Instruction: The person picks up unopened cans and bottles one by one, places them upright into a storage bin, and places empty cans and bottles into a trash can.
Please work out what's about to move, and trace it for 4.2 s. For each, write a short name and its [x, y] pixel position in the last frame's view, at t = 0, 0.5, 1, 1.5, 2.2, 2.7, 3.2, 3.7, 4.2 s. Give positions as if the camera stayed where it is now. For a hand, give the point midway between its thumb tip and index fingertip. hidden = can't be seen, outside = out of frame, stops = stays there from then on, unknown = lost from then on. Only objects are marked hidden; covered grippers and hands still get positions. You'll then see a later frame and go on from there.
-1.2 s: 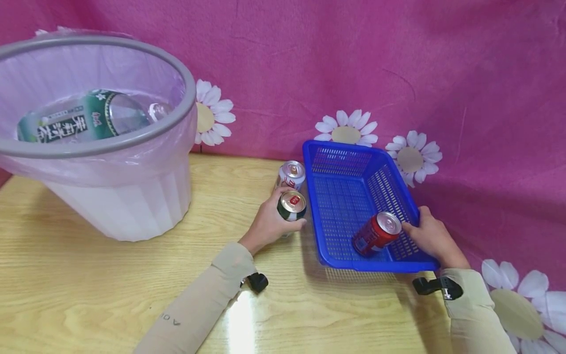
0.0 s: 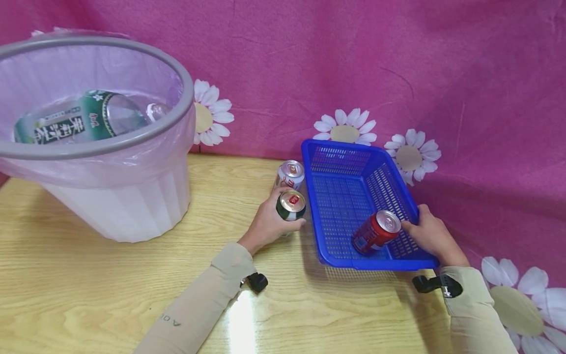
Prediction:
dark green and white can with gold top: [290, 211] [290, 212] [290, 212] [290, 212] [288, 206] [293, 194] [308, 190] [331, 192] [355, 206]
left hand: [302, 204] [302, 204] [302, 204] [302, 204] [301, 199] [308, 186] [324, 185] [347, 191] [370, 204]

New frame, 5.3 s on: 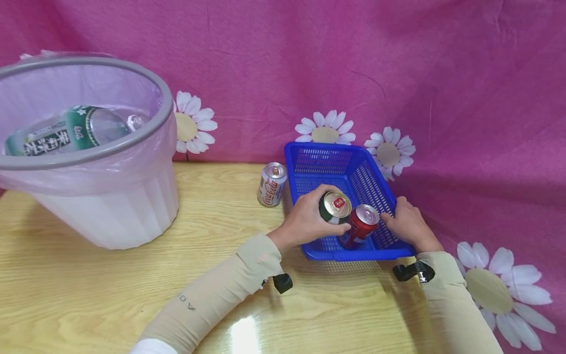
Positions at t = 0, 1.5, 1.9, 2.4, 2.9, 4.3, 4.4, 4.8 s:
dark green and white can with gold top: [333, 210] [336, 223] [336, 226] [336, 227] [335, 229] [331, 228] [330, 228] [325, 229]
left hand: [345, 209] [344, 221] [343, 224] [343, 226] [343, 226] [343, 218] [343, 215] [342, 205]

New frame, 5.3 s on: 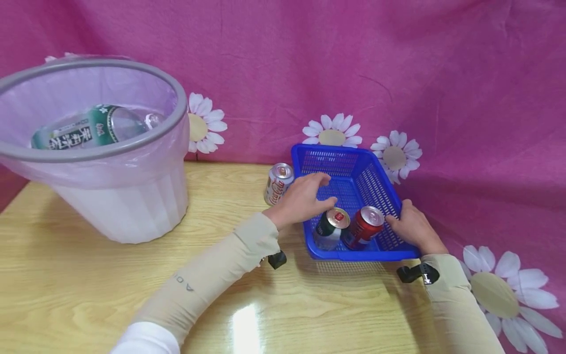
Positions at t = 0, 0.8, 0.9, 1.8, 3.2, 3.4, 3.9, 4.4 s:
left hand: [334, 188] [295, 165] [294, 165] [294, 165] [293, 167] [294, 169] stops

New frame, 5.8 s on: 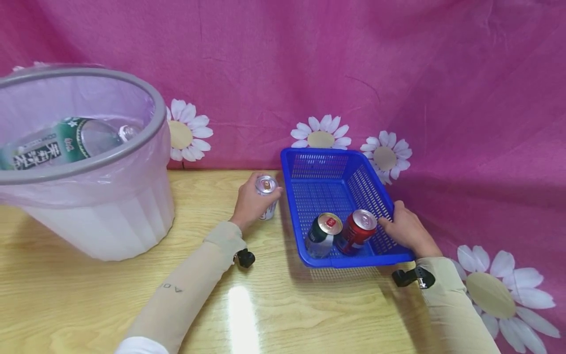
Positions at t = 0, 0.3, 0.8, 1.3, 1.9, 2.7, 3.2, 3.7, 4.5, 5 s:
silver Coca-Cola can: [266, 196] [263, 196] [259, 191] [259, 183] [271, 172] [297, 168] [312, 172] [322, 179] [320, 191] [320, 193]
left hand: [280, 183] [277, 182] [273, 177] [274, 169] [287, 160] [313, 156] [327, 159] [337, 168] [334, 181] [333, 184]

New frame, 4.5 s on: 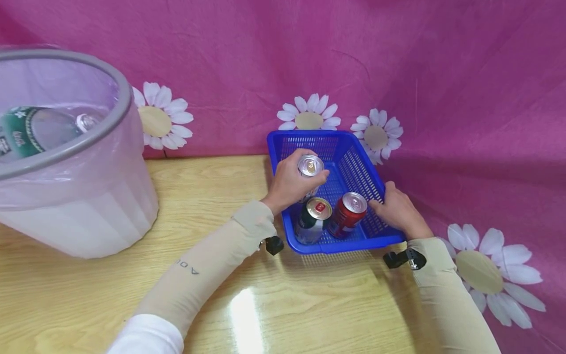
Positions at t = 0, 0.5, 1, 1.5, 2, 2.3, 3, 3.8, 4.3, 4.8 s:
silver Coca-Cola can: [309, 177] [309, 179] [310, 181] [311, 184] [311, 185] [310, 185] [310, 188] [309, 188] [308, 187] [302, 191]
left hand: [322, 166] [322, 169] [323, 172] [322, 178] [322, 179] [322, 180] [322, 182] [321, 182] [321, 178] [318, 165]

